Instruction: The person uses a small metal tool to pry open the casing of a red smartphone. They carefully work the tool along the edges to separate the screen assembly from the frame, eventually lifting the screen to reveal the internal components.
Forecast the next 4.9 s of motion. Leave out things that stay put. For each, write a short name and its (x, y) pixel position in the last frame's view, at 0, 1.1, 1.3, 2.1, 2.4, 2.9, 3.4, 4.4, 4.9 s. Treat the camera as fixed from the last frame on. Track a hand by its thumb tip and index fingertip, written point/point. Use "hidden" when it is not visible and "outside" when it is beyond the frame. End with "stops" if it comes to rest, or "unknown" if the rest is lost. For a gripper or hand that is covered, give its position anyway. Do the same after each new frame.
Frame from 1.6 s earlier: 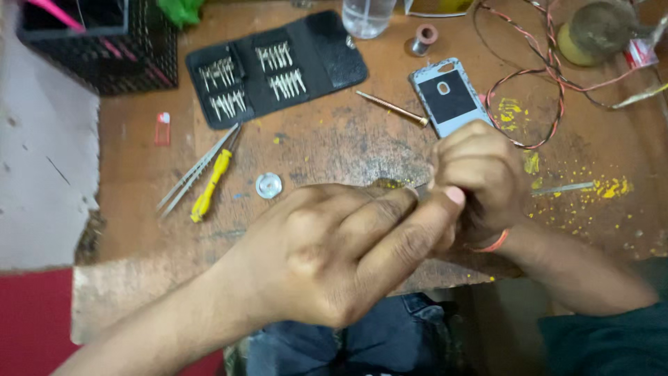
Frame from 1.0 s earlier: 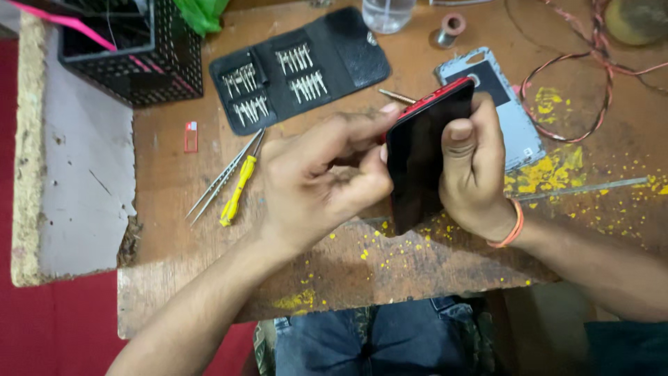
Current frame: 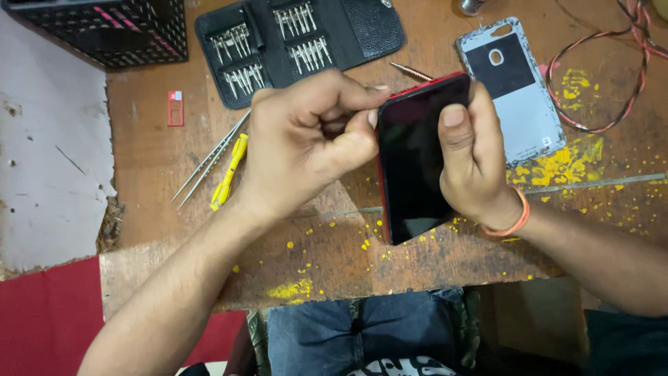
red smartphone: (420, 159) (455, 138) (447, 154) (432, 175) (431, 155) (466, 84) (457, 85) (454, 91) (454, 98)
left hand: (375, 115)/(375, 105) (382, 178)/(384, 166) (395, 183)/(378, 176) (392, 174)/(424, 143) (359, 146)/(384, 104) (362, 155)/(352, 121) (356, 159)/(355, 152) (381, 171)/(382, 133) (378, 163)/(378, 138)
right hand: (452, 116)/(433, 110) (474, 138)/(483, 104) (459, 152)/(481, 105) (430, 197)/(455, 143) (474, 153)/(502, 92) (530, 67)/(454, 65) (507, 86)/(450, 116) (501, 89)/(448, 115) (465, 124)/(431, 126)

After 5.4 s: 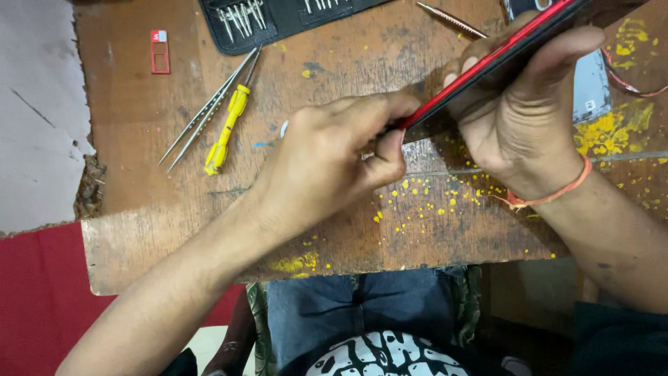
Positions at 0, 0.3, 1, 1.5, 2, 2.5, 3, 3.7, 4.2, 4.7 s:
red smartphone: (506, 61) (508, 63) (538, 69) (532, 63) (547, 48) (649, 103) (621, 80) (533, 37) (516, 41) (520, 39)
left hand: (398, 134)/(415, 102) (387, 149)/(406, 110) (395, 163)/(424, 119) (410, 162)/(426, 128) (435, 138)/(443, 108) (475, 223)/(467, 190) (480, 209)/(472, 173) (425, 143)/(439, 96) (420, 136)/(432, 103) (412, 145)/(418, 116)
right hand: (574, 73)/(504, 81) (568, 93)/(504, 91) (602, 72)/(514, 80) (591, 61)/(507, 77) (637, 27)/(553, 56) (607, 86)/(601, 118) (583, 53)/(592, 88) (603, 28)/(525, 59) (576, 46)/(522, 55) (569, 70)/(516, 64)

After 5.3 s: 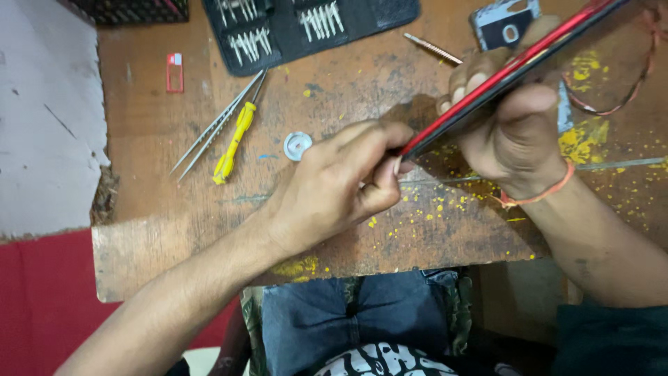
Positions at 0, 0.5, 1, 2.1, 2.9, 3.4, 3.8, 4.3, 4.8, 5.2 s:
red smartphone: (503, 79) (517, 89) (507, 114) (485, 149) (445, 139) (451, 81) (477, 68) (442, 20) (441, 40) (435, 49)
left hand: (392, 166)/(404, 141) (463, 160)/(480, 63) (456, 171)/(482, 107) (409, 193)/(442, 147) (376, 174)/(395, 137) (366, 139)/(378, 99) (374, 144)/(385, 96) (344, 108)/(355, 53) (336, 159)/(321, 99) (331, 162)/(314, 106)
right hand: (534, 99)/(493, 79) (437, 157)/(423, 101) (443, 185)/(440, 133) (459, 209)/(458, 181) (452, 168)/(490, 111) (434, 133)/(502, 87) (463, 96)/(441, 86) (426, 58)/(392, 49) (426, 61)/(404, 53) (428, 59)/(405, 47)

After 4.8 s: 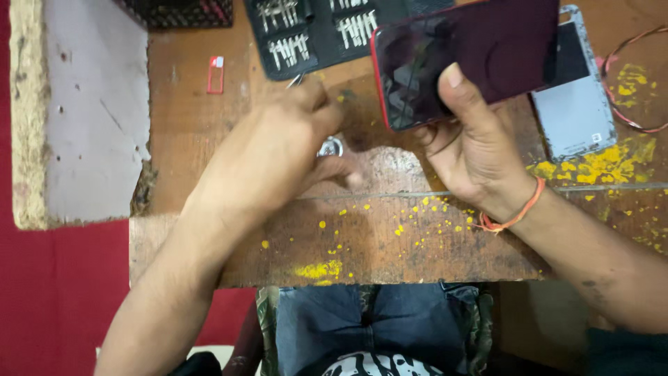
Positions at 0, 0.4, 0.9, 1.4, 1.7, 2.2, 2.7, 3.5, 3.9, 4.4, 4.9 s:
red smartphone: (467, 59) (460, 67) (395, 115) (405, 131) (417, 146) (427, 160) (468, 157) (433, 187) (432, 147) (415, 157) (412, 163)
left hand: (356, 173)/(344, 114) (350, 176)/(336, 121) (391, 38)/(380, 11) (401, 57)/(389, 38) (422, 105)/(394, 60) (439, 220)/(404, 108) (469, 219)/(410, 56) (460, 220)/(426, 103) (448, 219)/(474, 55) (405, 169)/(455, 164) (409, 181)/(447, 177)
right hand: (450, 79)/(428, 71) (453, 76)/(429, 65) (444, 118)/(407, 108) (467, 109)/(449, 76) (485, 131)/(468, 110) (510, 180)/(491, 146) (549, 193)/(540, 162) (511, 258)/(520, 225) (495, 175)/(537, 69) (455, 174)/(471, 82) (453, 180)/(474, 86)

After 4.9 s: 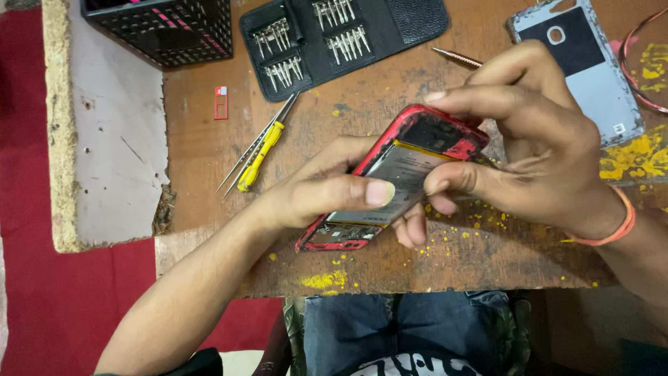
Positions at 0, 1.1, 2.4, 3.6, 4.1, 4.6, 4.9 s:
red smartphone: (391, 178) (426, 180) (425, 183) (367, 190) (360, 174) (367, 162) (368, 164)
left hand: (382, 193)/(430, 189) (435, 243)/(439, 113) (429, 241)/(434, 121) (397, 202)/(432, 166) (355, 179)/(405, 173) (354, 135)/(400, 171) (353, 136)/(397, 178)
right hand: (433, 191)/(439, 105) (449, 171)/(497, 164) (473, 187)/(498, 177) (427, 142)/(456, 122) (426, 144)/(469, 108) (428, 116)/(460, 82) (429, 113)/(457, 81)

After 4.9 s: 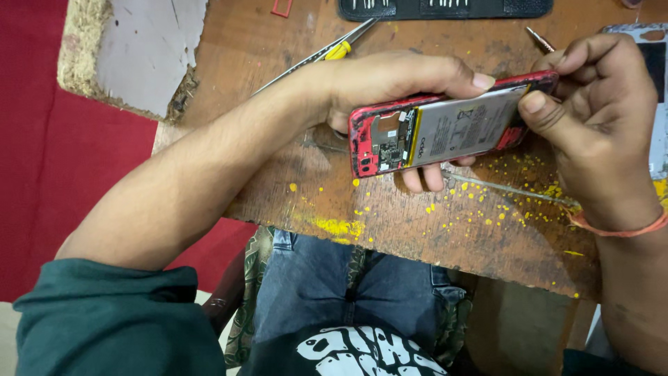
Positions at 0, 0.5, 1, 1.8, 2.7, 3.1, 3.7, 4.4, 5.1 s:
red smartphone: (447, 127) (446, 129) (445, 132) (447, 144) (460, 156) (453, 156) (457, 178) (460, 173) (459, 155)
left hand: (493, 81)/(480, 150) (484, 79)/(481, 151) (482, 84)/(481, 151) (500, 114)/(462, 172) (528, 135)/(495, 181) (543, 124)/(511, 174) (548, 104)/(530, 138) (527, 126)/(507, 87) (511, 91)/(488, 66)
right hand: (526, 99)/(569, 76) (528, 99)/(563, 78) (517, 111)/(554, 73) (506, 141)/(562, 105) (532, 155)/(570, 131) (554, 147)/(579, 118) (559, 155)/(555, 135) (459, 198)/(473, 197) (425, 207)/(448, 217)

